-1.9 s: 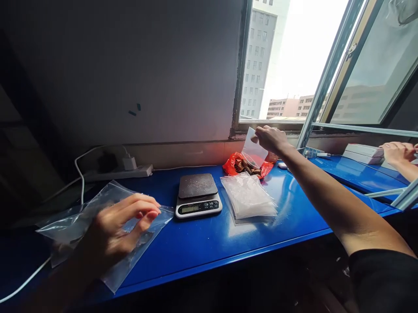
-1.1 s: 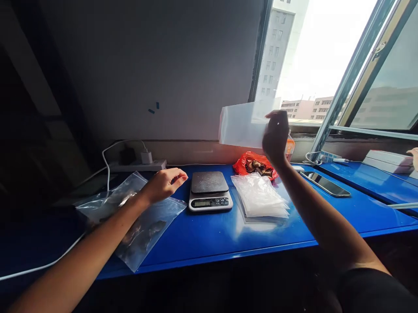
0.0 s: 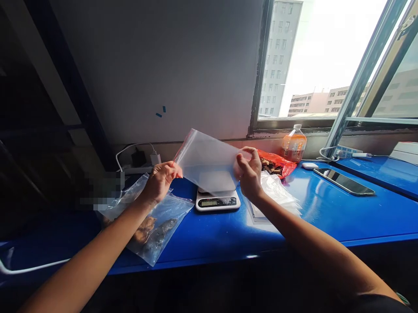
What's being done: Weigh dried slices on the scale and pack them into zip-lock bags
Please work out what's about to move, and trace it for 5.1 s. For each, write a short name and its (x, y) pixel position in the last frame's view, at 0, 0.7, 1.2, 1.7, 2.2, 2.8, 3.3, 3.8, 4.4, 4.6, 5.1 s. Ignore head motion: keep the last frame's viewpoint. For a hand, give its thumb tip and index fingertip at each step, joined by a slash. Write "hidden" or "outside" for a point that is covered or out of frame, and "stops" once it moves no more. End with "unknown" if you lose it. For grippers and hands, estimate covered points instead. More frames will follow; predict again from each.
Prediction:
clear zip-lock bag: (209, 163) (202, 219) (204, 246) (202, 234) (205, 221) (193, 189) (230, 170) (268, 194) stops
clear zip-lock bag: (160, 226) (160, 226) (160, 226) (160, 226) (160, 226) (160, 226) (160, 226) (160, 226) (153, 232) (159, 225) (167, 234)
left hand: (176, 169)/(173, 177) (187, 178)/(189, 185) (205, 195)/(206, 198) (204, 189)/(203, 193) (199, 187)/(200, 190) (176, 164)/(175, 166) (193, 183)/(194, 186) (186, 208)/(191, 202) (184, 205)/(183, 205) (192, 194)/(192, 195) (203, 199)/(202, 202)
right hand: (241, 151)/(240, 154) (219, 167)/(215, 171) (211, 197)/(209, 199) (206, 192)/(209, 195) (212, 189)/(211, 191) (229, 170)/(231, 173) (243, 150)/(244, 153) (265, 161)/(270, 159) (194, 193)/(191, 190) (201, 185)/(201, 184) (207, 198)/(205, 191)

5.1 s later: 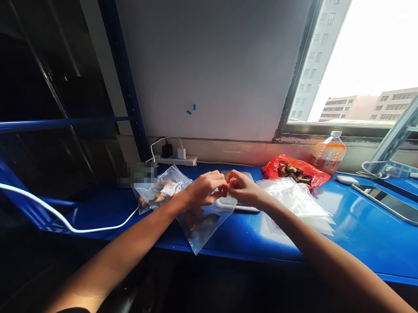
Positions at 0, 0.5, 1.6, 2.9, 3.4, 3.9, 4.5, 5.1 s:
clear zip-lock bag: (202, 217) (205, 220) (209, 168) (304, 151) (297, 150) (304, 140) (299, 130) (257, 152)
left hand: (226, 194)/(225, 197) (221, 190)/(222, 190) (189, 151)/(187, 152) (203, 174)/(206, 165) (203, 177)/(206, 172) (207, 180)/(211, 177) (215, 172)/(216, 173) (224, 163)/(220, 168)
right hand: (231, 194)/(229, 186) (222, 190)/(228, 194) (240, 162)/(243, 168) (315, 146)/(317, 154) (314, 148)/(308, 145) (315, 138)/(312, 139) (317, 135)/(313, 139) (288, 165)/(286, 160)

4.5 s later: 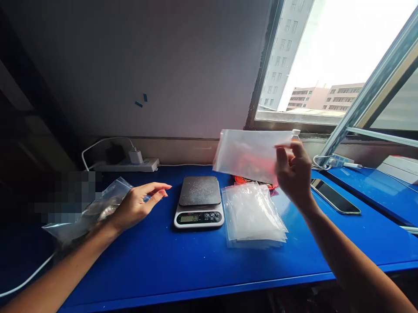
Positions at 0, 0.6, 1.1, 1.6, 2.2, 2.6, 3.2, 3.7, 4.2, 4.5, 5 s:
clear zip-lock bag: (251, 156) (205, 192) (164, 285) (184, 285) (194, 235) (257, 206) (252, 246) stops
clear zip-lock bag: (101, 211) (101, 211) (101, 211) (101, 211) (101, 211) (101, 211) (133, 224) (147, 248) (145, 258) (146, 257) (149, 255)
left hand: (168, 193)/(172, 189) (176, 184)/(173, 187) (173, 214)/(170, 219) (184, 206)/(182, 211) (177, 190)/(177, 194) (143, 196)/(150, 194) (160, 189)/(173, 180) (182, 198)/(194, 199) (180, 204)/(192, 206) (179, 203)/(192, 205) (181, 211)/(186, 216)
right hand: (275, 148)/(272, 150) (244, 191)/(243, 180) (185, 209)/(173, 197) (199, 206)/(188, 200) (237, 183)/(238, 178) (260, 181)/(261, 182) (195, 186)/(195, 175) (176, 226)/(178, 221) (177, 230)/(178, 221) (175, 236)/(177, 213) (180, 220)/(191, 202)

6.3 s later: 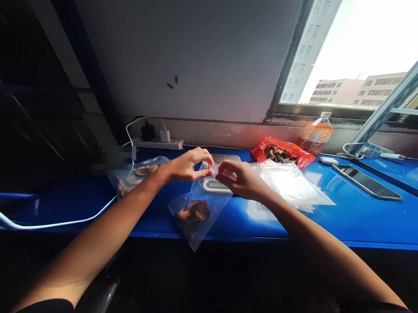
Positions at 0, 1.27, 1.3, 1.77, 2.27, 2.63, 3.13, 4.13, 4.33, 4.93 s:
clear zip-lock bag: (199, 207) (214, 126) (218, 127) (280, 137) (298, 135) (304, 124) (252, 120) (219, 148) (212, 137) (206, 165)
left hand: (213, 174)/(212, 170) (181, 135)/(180, 137) (185, 139)/(185, 140) (204, 159)/(212, 150) (200, 162)/(207, 158) (200, 163)/(206, 158) (213, 161)/(218, 160) (193, 139)/(190, 145) (184, 136)/(182, 140) (186, 139)/(185, 144)
right hand: (216, 178)/(220, 179) (234, 146)/(233, 146) (239, 144)/(239, 145) (299, 144)/(304, 140) (304, 125)/(305, 129) (320, 111)/(317, 110) (285, 107)/(276, 110) (264, 139)/(242, 143) (230, 159)/(225, 157) (240, 226)/(223, 221)

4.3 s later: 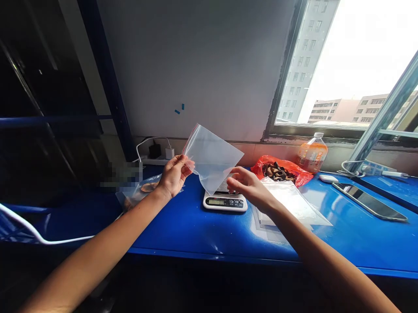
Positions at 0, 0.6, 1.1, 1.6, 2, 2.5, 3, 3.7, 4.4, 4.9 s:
clear zip-lock bag: (212, 157) (206, 184) (214, 246) (217, 247) (216, 221) (212, 183) (288, 197) (284, 202) stops
clear zip-lock bag: (145, 190) (145, 190) (145, 190) (145, 190) (145, 190) (145, 190) (145, 190) (160, 192) (172, 197) hidden
left hand: (188, 156)/(186, 159) (189, 159)/(188, 163) (223, 194)/(221, 197) (222, 196)/(219, 199) (212, 181)/(211, 183) (189, 159)/(189, 159) (180, 185)/(172, 172) (184, 185)/(187, 184) (190, 191)/(192, 192) (214, 197)/(216, 199)
right hand: (227, 178)/(224, 175) (233, 242)/(218, 237) (223, 196)/(218, 181) (225, 198)/(218, 183) (229, 186)/(227, 181) (230, 173)/(228, 171) (288, 171)/(291, 172) (190, 232)/(189, 228) (202, 201)/(199, 201) (220, 198)/(218, 187)

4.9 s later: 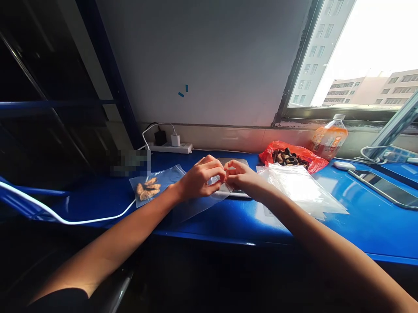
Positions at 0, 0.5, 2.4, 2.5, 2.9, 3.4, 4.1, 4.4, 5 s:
clear zip-lock bag: (195, 200) (185, 208) (325, 132) (312, 134) (295, 128) (308, 119) (239, 138) hidden (251, 209)
left hand: (222, 182)/(224, 184) (218, 178)/(218, 178) (213, 171)/(212, 174) (213, 171)/(211, 173) (211, 172)/(212, 174) (212, 173)/(213, 175) (211, 158)/(212, 158) (204, 155)/(204, 156) (219, 181)/(212, 182)
right hand: (228, 183)/(226, 172) (220, 174)/(225, 180) (345, 137)/(345, 136) (337, 128)/(336, 131) (313, 110)/(312, 109) (336, 101)/(336, 100) (255, 150)/(257, 150) (255, 154)/(257, 150) (227, 177)/(228, 167)

